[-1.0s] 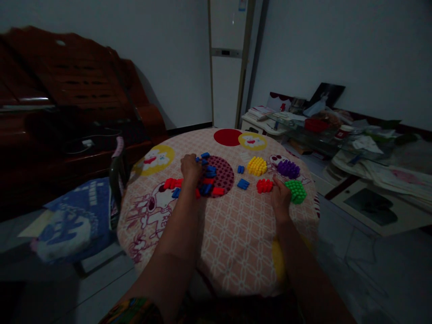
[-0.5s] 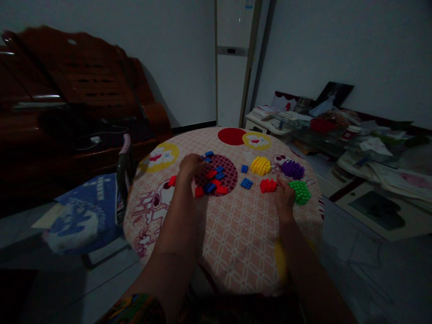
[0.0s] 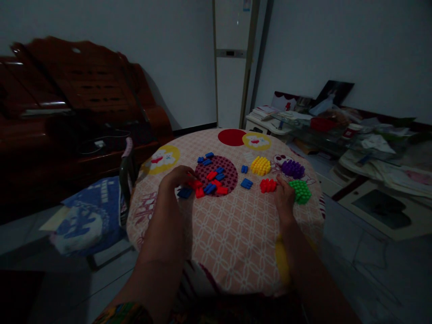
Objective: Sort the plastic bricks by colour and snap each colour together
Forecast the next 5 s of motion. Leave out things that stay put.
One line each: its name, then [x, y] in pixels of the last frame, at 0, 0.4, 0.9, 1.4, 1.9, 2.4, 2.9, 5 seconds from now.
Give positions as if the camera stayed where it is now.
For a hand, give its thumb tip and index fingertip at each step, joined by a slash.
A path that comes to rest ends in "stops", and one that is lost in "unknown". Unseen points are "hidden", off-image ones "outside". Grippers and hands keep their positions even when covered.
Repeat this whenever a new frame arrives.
red brick: [189, 182] [216, 173] [250, 175] hidden hidden hidden hidden hidden
red brick: [197, 184] [212, 184] stops
left hand: [195, 181]/[195, 178] [213, 173]/[215, 171] [247, 180]/[250, 169] [271, 193]/[275, 185] [276, 192]/[280, 189] [277, 190]/[280, 176] [268, 195]/[272, 172] unknown

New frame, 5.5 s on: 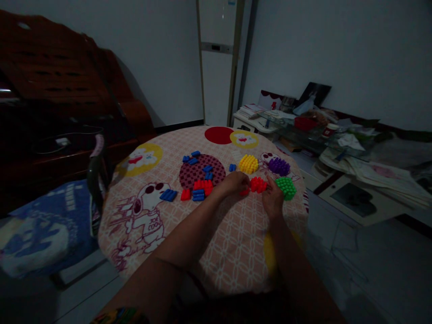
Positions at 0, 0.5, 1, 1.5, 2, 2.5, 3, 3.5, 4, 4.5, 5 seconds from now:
small red brick: [245, 191] [248, 189] [255, 190] hidden hidden hidden hidden hidden hidden hidden hidden
red brick: [207, 184] [207, 184] [207, 184] [207, 184] [207, 184] [207, 184] [205, 182] [209, 183] [216, 181] [247, 183] hidden
left hand: [244, 188]/[249, 187] [244, 190]/[247, 183] [252, 190]/[256, 189] [256, 194]/[253, 184] [251, 192]/[251, 180] [205, 187]/[203, 183] [200, 185]/[203, 184] [207, 183]/[208, 183] [213, 179]/[215, 180] [244, 185]/[245, 183] [237, 181]/[240, 177]

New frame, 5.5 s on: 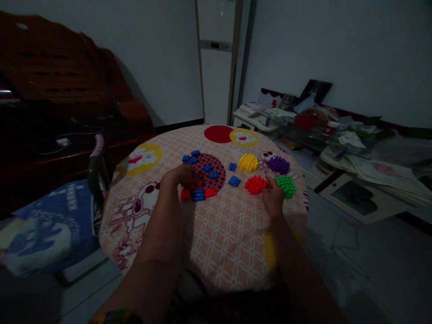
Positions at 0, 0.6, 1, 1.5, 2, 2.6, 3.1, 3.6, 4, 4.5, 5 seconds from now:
red brick: [214, 182] [238, 177] [261, 180] hidden hidden hidden hidden hidden hidden hidden hidden
red brick: [210, 193] [210, 193] [210, 193] [210, 193] [210, 193] [211, 190] [240, 180] [248, 186] hidden hidden hidden
red brick: [186, 194] [186, 194] [186, 194] [186, 194] [186, 194] [186, 194] [186, 194] [186, 194] [186, 194] [187, 194] [223, 181]

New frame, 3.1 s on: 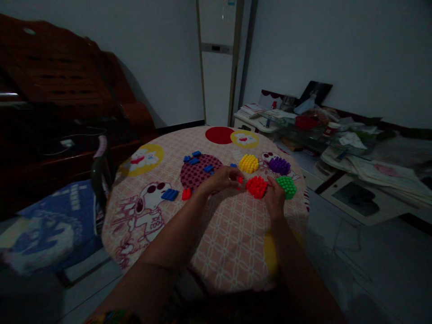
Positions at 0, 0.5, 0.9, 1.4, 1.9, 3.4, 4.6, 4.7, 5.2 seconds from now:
red brick: [240, 180] [249, 186] hidden hidden hidden hidden hidden hidden hidden
red brick: [186, 193] [186, 193] [186, 193] [188, 195] [223, 181] hidden hidden hidden hidden
blue brick: [235, 182] [235, 182] [235, 182] [235, 182] [235, 182] [236, 182] [265, 212] stops
blue brick: [199, 195] [199, 195] [199, 195] [199, 195] [199, 195] [199, 195] [199, 195] [201, 193] [213, 182]
left hand: [240, 186]/[243, 182] [248, 192]/[249, 185] [231, 185]/[231, 179] [191, 193]/[186, 193] [222, 176]/[222, 175] [236, 188]/[240, 179] [248, 205]/[251, 197] [227, 194]/[229, 187] [209, 186]/[204, 186]
right hand: [269, 187]/[266, 178] [269, 187]/[265, 177] [270, 187]/[266, 177] [270, 187]/[266, 177] [269, 187]/[264, 178] [262, 200]/[256, 193] [274, 209]/[269, 208] [279, 209]/[270, 209] [281, 209]/[272, 210]

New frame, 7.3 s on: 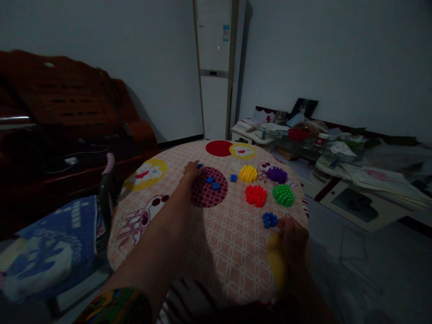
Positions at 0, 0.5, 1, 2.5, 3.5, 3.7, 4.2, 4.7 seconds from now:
small blue brick: [200, 166] [218, 184] [252, 197] hidden hidden hidden hidden hidden
small blue brick: [216, 186] [221, 195] hidden [223, 198] stops
left hand: [203, 168]/[199, 162] [219, 187]/[222, 183] [255, 199]/[253, 198] [173, 182]/[171, 183] [206, 183]/[206, 181] [209, 189]/[211, 185] [233, 192]/[237, 189] [257, 222]/[263, 217]
right hand: [289, 215]/[279, 225] [288, 214]/[278, 223] [276, 218]/[277, 212] [279, 213]/[277, 221] [283, 212]/[279, 219] [284, 212]/[278, 218] [284, 211]/[282, 223] [284, 212]/[281, 221]

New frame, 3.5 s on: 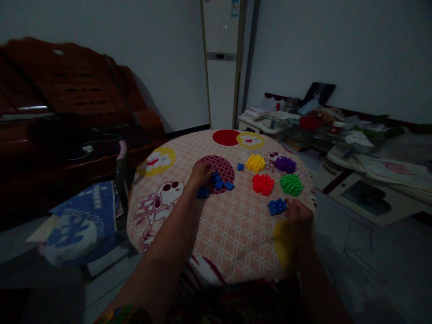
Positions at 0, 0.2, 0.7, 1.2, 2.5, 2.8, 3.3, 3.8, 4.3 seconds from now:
left hand: [213, 171]/[213, 169] [215, 177]/[218, 173] [240, 180]/[244, 176] [263, 209]/[269, 204] [219, 173]/[217, 177] [248, 182]/[251, 175] [287, 213]/[288, 212] [285, 214]/[286, 212] [286, 215]/[291, 209]

